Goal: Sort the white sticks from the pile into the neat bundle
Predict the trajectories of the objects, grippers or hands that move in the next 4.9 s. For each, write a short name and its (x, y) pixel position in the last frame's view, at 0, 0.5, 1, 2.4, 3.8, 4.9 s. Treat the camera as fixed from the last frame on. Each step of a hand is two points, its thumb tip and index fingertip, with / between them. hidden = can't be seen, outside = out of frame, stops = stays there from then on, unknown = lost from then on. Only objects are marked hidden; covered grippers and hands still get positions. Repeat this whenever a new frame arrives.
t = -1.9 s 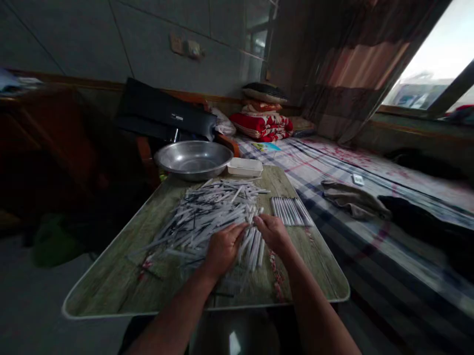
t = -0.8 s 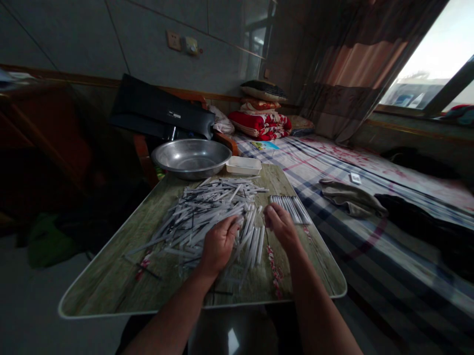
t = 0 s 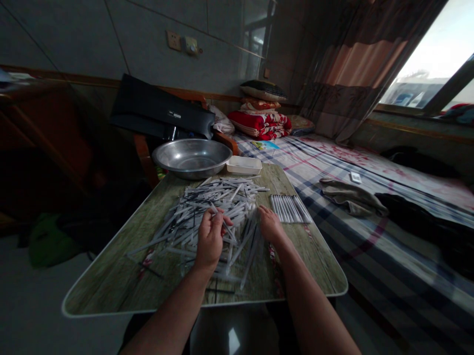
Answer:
white pen barrel: (221, 219) (221, 217) (220, 214) (231, 218) (301, 205) (303, 207)
left hand: (221, 213)/(222, 215) (222, 213)/(223, 214) (219, 211)/(217, 213) (226, 212)/(224, 215) (233, 216)/(228, 210) (240, 222)/(236, 215)
right hand: (264, 221)/(255, 210) (266, 219)/(258, 213) (259, 219)/(255, 217) (245, 226)/(244, 233) (304, 209)/(301, 210) (304, 220)/(304, 220)

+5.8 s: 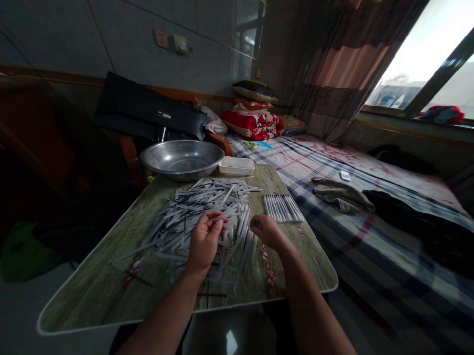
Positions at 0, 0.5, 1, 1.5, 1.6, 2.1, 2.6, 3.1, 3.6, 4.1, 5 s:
white pen barrel: hidden hidden hidden (240, 227) (236, 228) (219, 227) (217, 225) (213, 223) stops
left hand: (223, 219)/(221, 215) (223, 219)/(221, 215) (225, 220)/(222, 216) (242, 234)/(241, 223) (235, 227)/(233, 217) (224, 220)/(222, 212) (221, 218)/(219, 212) (216, 217)/(212, 211) stops
right hand: (253, 229)/(250, 230) (259, 230)/(260, 227) (259, 232)/(257, 224) (242, 224)/(245, 214) (241, 232)/(241, 217) (248, 251)/(233, 246) (250, 243)/(239, 241) (238, 219)/(242, 221) (250, 221)/(247, 219) (255, 244)/(248, 245) (246, 243)/(242, 247)

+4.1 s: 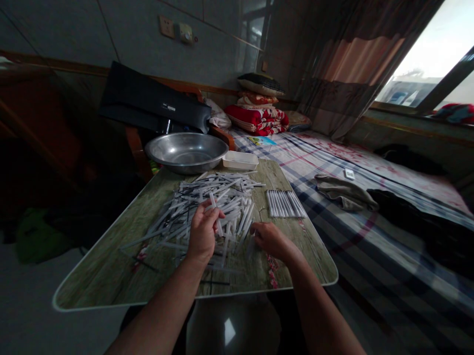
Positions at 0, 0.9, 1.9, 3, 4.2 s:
right hand: (258, 237)/(250, 237) (249, 235)/(245, 240) (239, 242)/(237, 247) (280, 205)/(281, 203) (278, 201)/(278, 200)

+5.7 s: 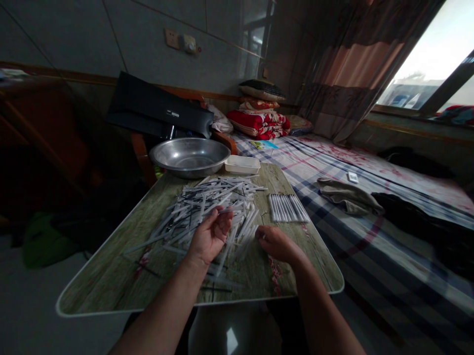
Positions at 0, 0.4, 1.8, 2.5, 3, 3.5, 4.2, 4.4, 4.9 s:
left hand: (218, 213)/(220, 209) (217, 213)/(219, 209) (218, 213)/(220, 209) (219, 212)/(221, 209) (218, 213)/(219, 209) (223, 212)/(222, 210) (226, 212)/(225, 211) stops
right hand: (265, 241)/(258, 242) (261, 222)/(258, 222) (248, 184)/(249, 183) (245, 205)/(247, 203) (243, 206)/(245, 204) (248, 206)/(247, 213) (251, 202)/(252, 222) (245, 214)/(248, 212) (250, 211)/(251, 219)

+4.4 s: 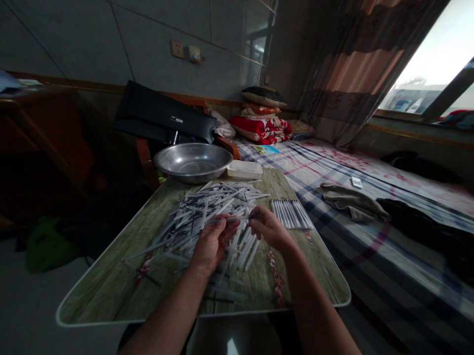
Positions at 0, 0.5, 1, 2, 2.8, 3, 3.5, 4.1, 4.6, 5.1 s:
white pen barrel: (226, 220) (226, 220) (225, 222) (223, 232) (228, 238) (231, 238) (241, 233) (245, 228) stops
left hand: (227, 219)/(227, 217) (230, 221)/(230, 218) (231, 221)/(231, 219) (229, 221)/(230, 216) (235, 224)/(236, 220) (238, 225)/(238, 221) (245, 229)/(246, 223) (245, 231)/(247, 239) (245, 232)/(251, 231) (243, 232)/(248, 235)
right hand: (248, 221)/(250, 219) (252, 218)/(254, 226) (252, 219)/(254, 226) (254, 219)/(252, 216) (261, 216)/(257, 214) (257, 212)/(255, 205) (257, 212)/(259, 209) (251, 214)/(246, 215) (251, 213)/(248, 222) (246, 216)/(243, 223)

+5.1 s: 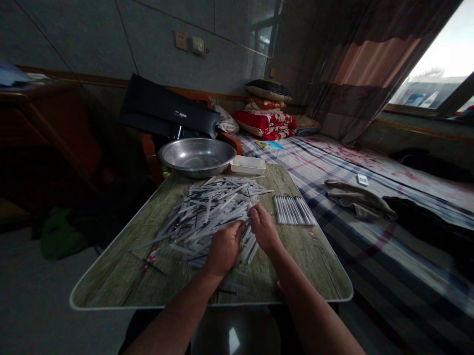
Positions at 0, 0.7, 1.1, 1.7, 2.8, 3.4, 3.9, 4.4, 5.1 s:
white pen barrel: (247, 223) (306, 208) (308, 211) stops
white pen barrel: hidden hidden hidden hidden hidden hidden (255, 226) (242, 223) (228, 219)
left hand: (246, 227)/(251, 229) (243, 226)/(247, 218) (242, 228)/(247, 220) (244, 228)/(248, 222) (233, 223)/(239, 215) (235, 224)/(240, 216) (236, 224)/(242, 217) (243, 223)/(246, 219) (223, 213)/(230, 216)
right hand: (249, 211)/(246, 217) (303, 211)/(302, 213) (311, 215)/(310, 216) (305, 218)/(308, 221) (265, 223)/(257, 222) (264, 220)/(260, 220) (267, 223)/(261, 223) (250, 226)/(243, 223) (257, 224)/(252, 227)

